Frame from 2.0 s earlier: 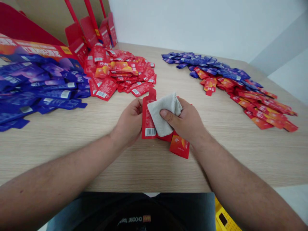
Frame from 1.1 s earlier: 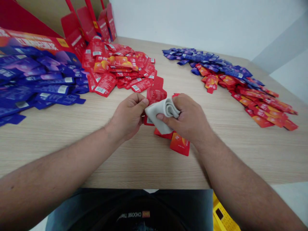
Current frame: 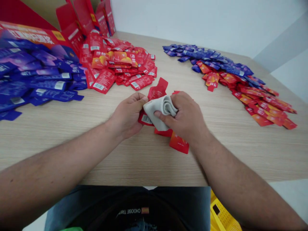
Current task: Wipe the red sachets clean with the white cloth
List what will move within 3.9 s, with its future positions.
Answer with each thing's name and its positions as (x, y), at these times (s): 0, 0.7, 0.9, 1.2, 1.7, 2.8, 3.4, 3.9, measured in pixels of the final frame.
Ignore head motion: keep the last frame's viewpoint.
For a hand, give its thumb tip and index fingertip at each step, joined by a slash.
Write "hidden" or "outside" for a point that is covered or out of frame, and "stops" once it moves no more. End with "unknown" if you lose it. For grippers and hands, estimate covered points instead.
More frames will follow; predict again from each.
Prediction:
white cloth: (160, 112) (168, 103) (185, 94) (182, 95) (184, 94) (178, 103) (174, 102) (174, 101)
red sachet: (152, 105) (151, 110) (149, 104) (114, 55) hidden hidden hidden hidden
red sachet: hidden hidden (164, 105) (164, 105) (164, 105) (168, 111) (175, 80) (160, 111)
left hand: (149, 100)/(146, 101) (151, 102)/(146, 104) (146, 96)/(141, 100) (118, 55)/(114, 58) (113, 49)/(114, 50) (154, 112)/(162, 102) (153, 92)/(146, 74) (155, 106)/(150, 110)
right hand: (153, 116)/(162, 113) (167, 102)/(175, 103) (180, 91)/(189, 95) (179, 93)/(185, 94) (181, 92)/(187, 93) (175, 103)/(175, 100) (170, 100)/(167, 97) (169, 101)/(177, 102)

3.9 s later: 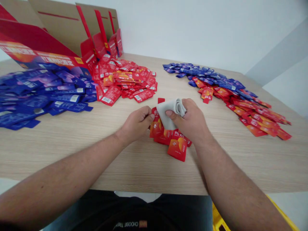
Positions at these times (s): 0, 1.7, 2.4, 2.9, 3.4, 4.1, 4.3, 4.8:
white cloth: (171, 112) (171, 113) (162, 123) (180, 104) (163, 119) (163, 121) (169, 115) (157, 129)
red sachet: (157, 122) (158, 131) (153, 122) (160, 128) (149, 125) (155, 125) (158, 126) (155, 115)
left hand: (155, 116)/(150, 120) (155, 127)/(155, 129) (153, 118)/(150, 117) (155, 122)/(155, 120) (159, 116)/(163, 117) (157, 117)/(153, 119) (158, 119)/(155, 122) (152, 113)/(148, 114)
right hand: (166, 112)/(173, 113) (164, 115)/(170, 114) (157, 123)/(164, 121) (175, 104)/(179, 104) (158, 118)/(162, 114) (161, 117)/(170, 116) (163, 114)/(171, 114) (153, 129)/(160, 126)

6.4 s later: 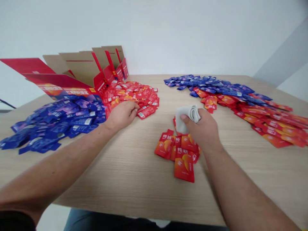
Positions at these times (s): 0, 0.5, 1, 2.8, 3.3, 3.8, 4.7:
white cloth: (186, 118) (187, 115) (185, 116) (163, 139) (163, 141) (163, 137) (186, 117)
red sachet: (165, 145) (172, 143) (163, 145) (156, 130) (155, 131) (154, 130) (165, 145)
left hand: (136, 110)/(138, 110) (177, 150)/(167, 134) (161, 139)/(160, 136) (155, 129)/(152, 129) (153, 130)/(152, 127) (154, 131)/(154, 127) (159, 144)/(161, 139)
right hand: (183, 116)/(189, 119) (185, 114)/(191, 117) (183, 116)/(189, 117) (159, 142)/(165, 138) (163, 138)/(168, 135) (161, 137)/(167, 135) (181, 116)/(184, 115)

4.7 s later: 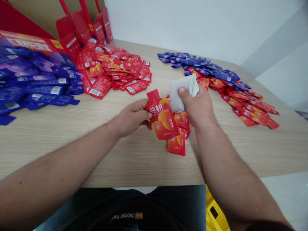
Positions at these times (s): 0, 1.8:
white cloth: (183, 92) (165, 105)
right hand: (178, 89)/(181, 90) (161, 104)/(171, 104)

